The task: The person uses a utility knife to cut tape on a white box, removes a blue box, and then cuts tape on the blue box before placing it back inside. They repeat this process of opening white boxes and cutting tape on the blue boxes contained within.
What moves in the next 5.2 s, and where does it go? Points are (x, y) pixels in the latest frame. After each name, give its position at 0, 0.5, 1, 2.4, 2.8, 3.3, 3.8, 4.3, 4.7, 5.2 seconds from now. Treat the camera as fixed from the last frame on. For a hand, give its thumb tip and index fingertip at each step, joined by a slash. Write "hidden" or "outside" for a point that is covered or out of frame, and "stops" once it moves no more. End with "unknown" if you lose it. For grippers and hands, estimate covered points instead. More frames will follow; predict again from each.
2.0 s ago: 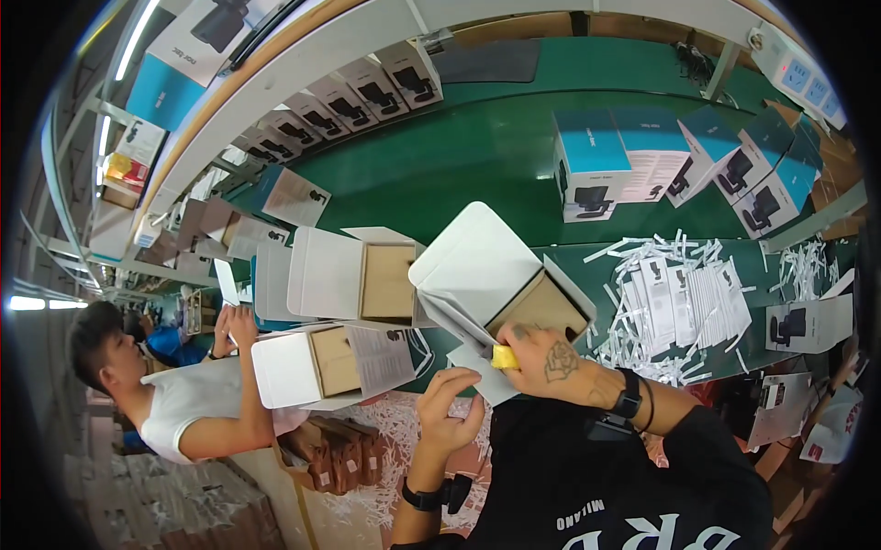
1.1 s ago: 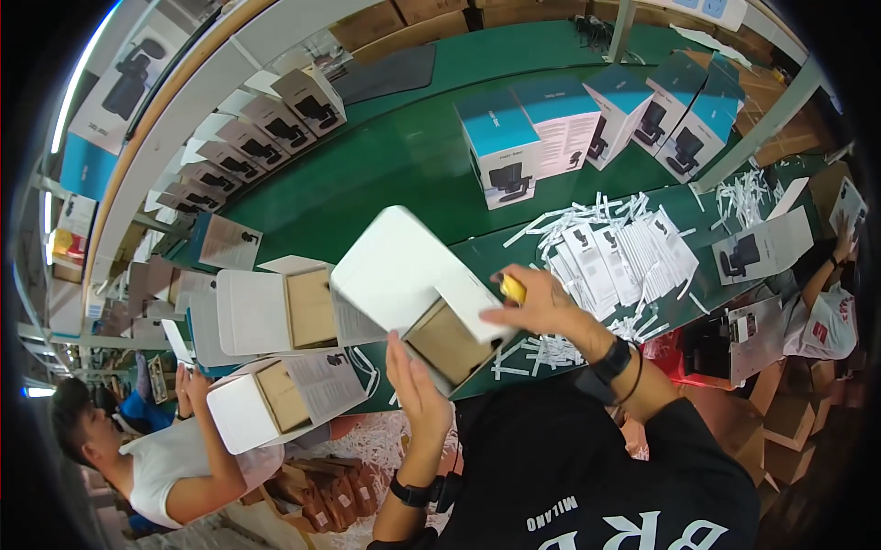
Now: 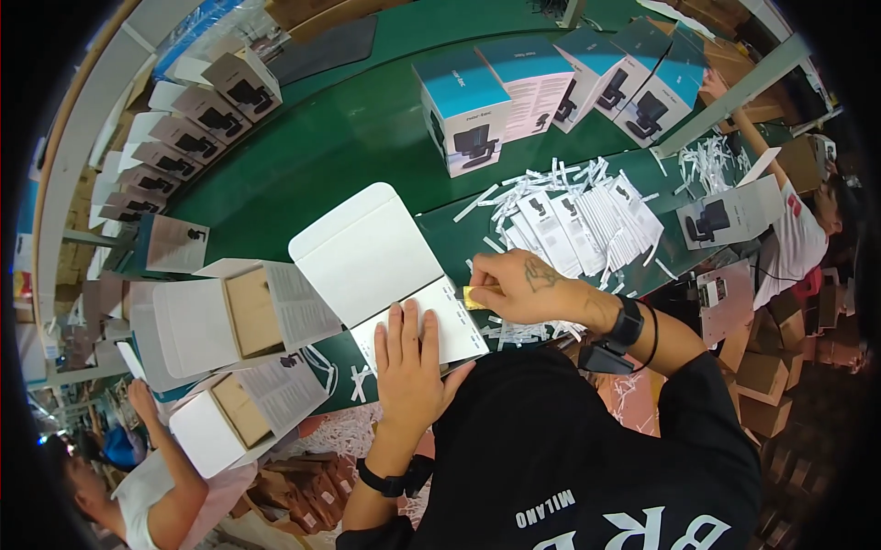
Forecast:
yellow utility knife: (474, 297) (519, 343) (462, 333) (580, 178) (479, 304) (488, 388) (500, 378) (499, 362) (484, 377) (565, 381)
white and teal webcam box: (409, 316) (409, 315) (401, 319) (416, 319) (402, 340) (416, 349) (435, 338) (430, 330) stops
white tape backing strip: (465, 316) (528, 376) hidden hidden hidden hidden hidden hidden hidden hidden
white tape backing strip: hidden hidden hidden hidden hidden (436, 362) (436, 362) (436, 362) (436, 362) (474, 401)
left hand: (469, 363)/(427, 315) (471, 362)/(429, 314) (467, 366)/(437, 329) (471, 368)/(461, 347) (444, 392)/(437, 358) (406, 375)/(409, 339) (447, 369)/(464, 348) (432, 357)/(448, 324) (449, 365)/(472, 335) (452, 371)/(463, 342)
right hand: (475, 295)/(483, 286) (509, 360)/(514, 327) (470, 347)/(466, 328) (544, 197)/(548, 163) (462, 306)/(434, 284) (503, 389)/(490, 367) (505, 380)/(509, 372) (500, 365)/(507, 354) (483, 367)/(485, 357) (499, 396)/(515, 396)

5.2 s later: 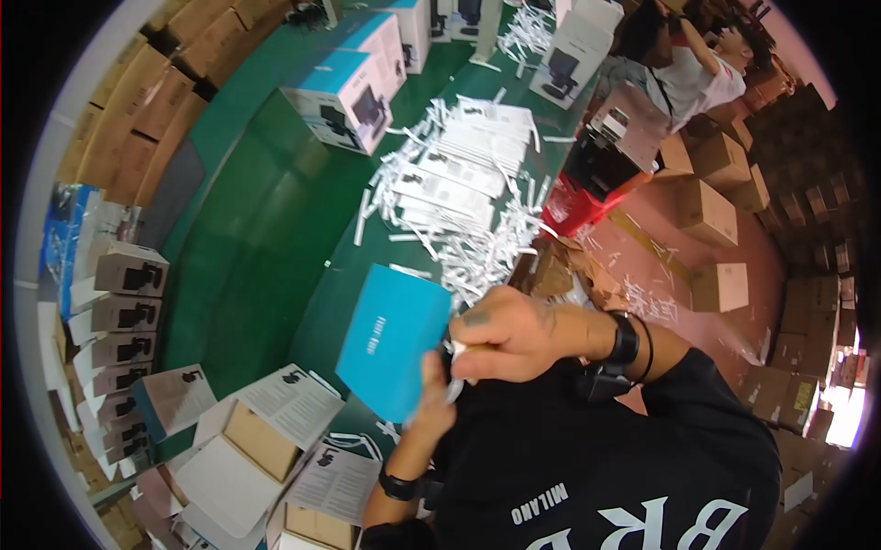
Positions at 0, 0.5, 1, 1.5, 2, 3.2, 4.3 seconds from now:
yellow utility knife: (534, 294) (584, 257) (456, 306) (467, 317) (468, 331) (464, 339) hidden
white and teal webcam box: (395, 344) (397, 343) (394, 347) (400, 338) (393, 337) (400, 322) (270, 184)
left hand: (436, 364)/(428, 334) (410, 360)/(408, 323) (425, 367)/(449, 346) (421, 427)/(391, 403) (410, 395)/(400, 369) (420, 351)/(379, 287) (286, 177)/(243, 161)
right hand: (465, 352)/(486, 341) (572, 281)/(575, 257) (441, 353)/(412, 312) (452, 349)/(428, 318) (448, 353)/(423, 326) (444, 346)/(431, 333) (467, 182)/(461, 165)

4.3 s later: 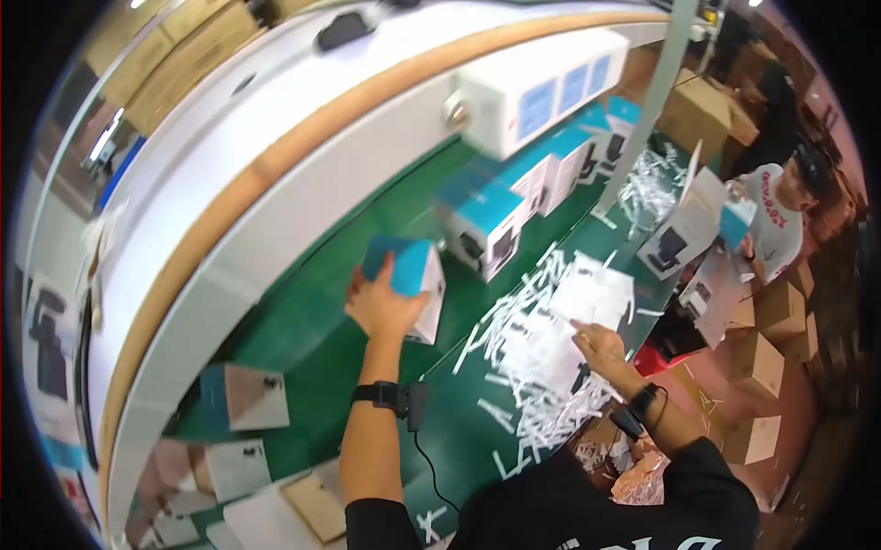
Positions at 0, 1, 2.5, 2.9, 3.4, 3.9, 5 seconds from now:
yellow utility knife: hidden hidden (478, 512) (467, 480) (489, 425) (514, 448) (494, 517)
white and teal webcam box: (407, 286) (470, 267) stops
white and teal webcam box: (314, 503) (326, 484) (477, 428) (473, 439) (459, 453) (453, 464) (450, 479)
white instruction leaflet: hidden (583, 306) (436, 493) hidden hidden hidden hidden
left hand: (429, 293)/(391, 257) (351, 490)/(349, 486) (438, 500)/(428, 491) (429, 509)/(419, 498) (495, 501)/(459, 466) (495, 495)/(465, 461) (485, 528)/(478, 512)
right hand: (578, 346)/(578, 328) (604, 311)/(605, 307) (467, 514)/(451, 487) (459, 490)/(460, 462) (465, 460)/(480, 409) (511, 453)/(518, 447) (495, 534)/(506, 511)

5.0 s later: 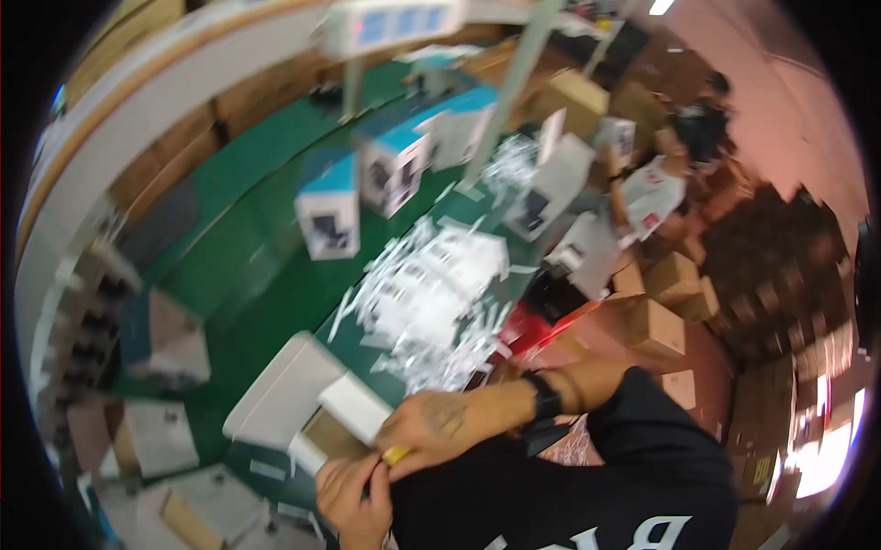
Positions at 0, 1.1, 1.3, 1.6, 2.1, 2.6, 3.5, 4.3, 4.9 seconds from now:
yellow utility knife: (395, 455) (324, 443) (321, 447) (355, 421) (390, 419) (422, 415) (401, 414) (420, 387) (420, 402)
left hand: (391, 471)/(376, 450) (392, 450)/(385, 435) (396, 455)/(393, 443) (389, 459)/(381, 445) (369, 451)/(353, 431) (377, 451)/(351, 427) (379, 447)/(363, 425) (383, 450)/(383, 439) (367, 459)/(349, 426)
right hand: (403, 475)/(407, 448) (325, 448)/(326, 434) (323, 456)/(322, 439) (343, 440)/(343, 426) (321, 388)/(311, 362) (423, 420)/(427, 420) (400, 422)/(409, 423) (411, 414)/(387, 375) (405, 419)/(382, 395)

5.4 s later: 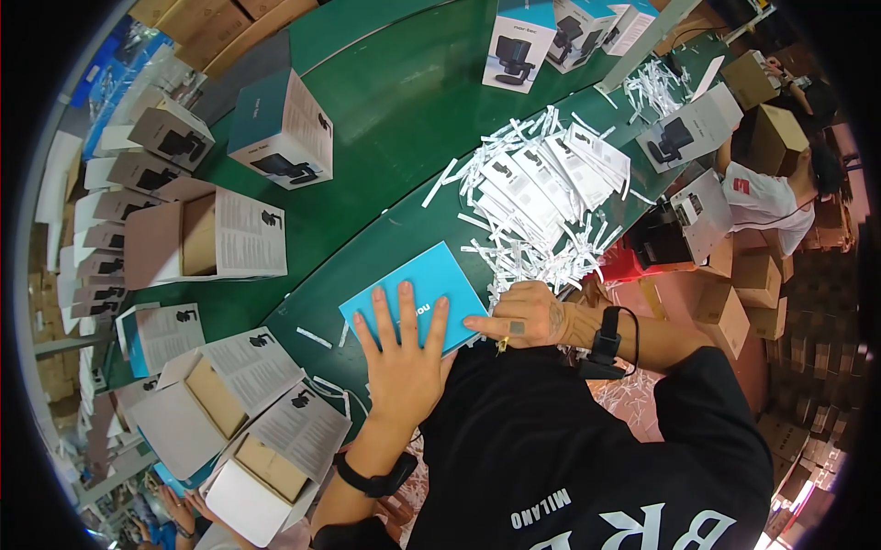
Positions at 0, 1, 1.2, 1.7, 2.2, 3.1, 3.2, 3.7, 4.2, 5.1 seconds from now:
yellow utility knife: (502, 342) (541, 229) (554, 205) (585, 189) (585, 319) (497, 251) (491, 254) (445, 301) (470, 293) (458, 295)
white and teal webcam box: (519, 45) (388, 56) (420, 62) stops
white and teal webcam box: (216, 236) (216, 236) (216, 236) (378, 249) (485, 269) (371, 315) (371, 315) (380, 323) (386, 335) (384, 327)
white instruction leaflet: hidden (516, 181) (516, 181) (544, 185) (512, 332) (343, 381) (343, 381) hidden hidden hidden
left hand: (440, 360)/(437, 304) (391, 85)/(353, 50) (216, 241)/(186, 291) (335, 308)/(341, 298) (420, 321)/(424, 315) (331, 389)/(319, 375) (335, 386)/(314, 371) (445, 388)/(384, 349) (395, 388)/(355, 366) (440, 374)/(415, 329)
right hand: (481, 334)/(469, 322) (528, 234)/(528, 210) (543, 215)/(549, 199) (566, 191)/(575, 199) (555, 324)/(561, 311) (482, 259)/(479, 243) (473, 266)/(471, 251) (433, 339)/(422, 281) (449, 340)/(438, 271) (468, 318)/(451, 289)

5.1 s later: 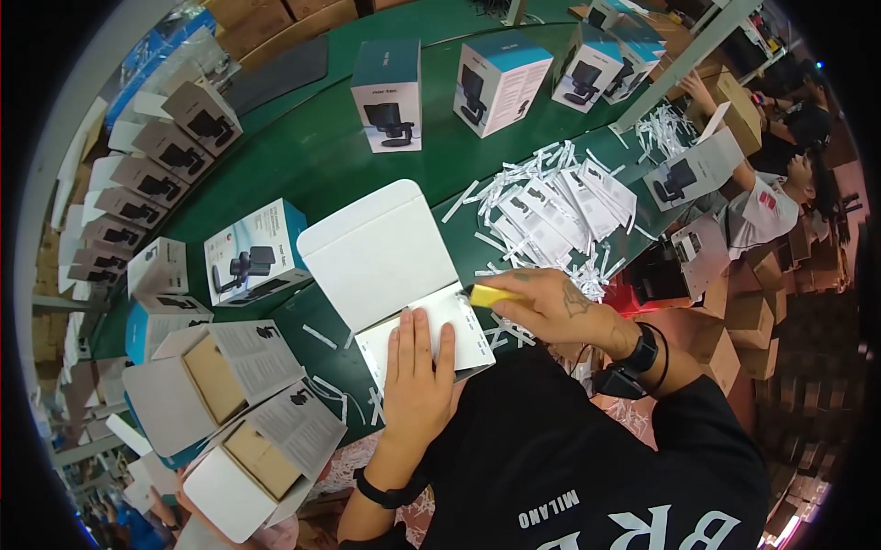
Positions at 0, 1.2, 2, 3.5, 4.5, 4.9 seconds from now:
yellow utility knife: (491, 296) (556, 293) (391, 361) (565, 327) (509, 335) (565, 351)
white and teal webcam box: (413, 323) (404, 337) (410, 339) (447, 335) (434, 330) (426, 330)
white tape backing strip: hidden hidden hidden (472, 356) (472, 356) (528, 401)
left hand: (462, 374)/(447, 326) (449, 398)/(431, 344) (491, 378)/(479, 350) (461, 369)/(436, 331) (457, 354)/(453, 322) (449, 363)/(451, 341)
right hand: (499, 318)/(484, 290) (548, 308)/(569, 297) (406, 352)/(412, 335) (563, 348)/(557, 325) (497, 346)/(520, 336) (540, 385)/(553, 374)

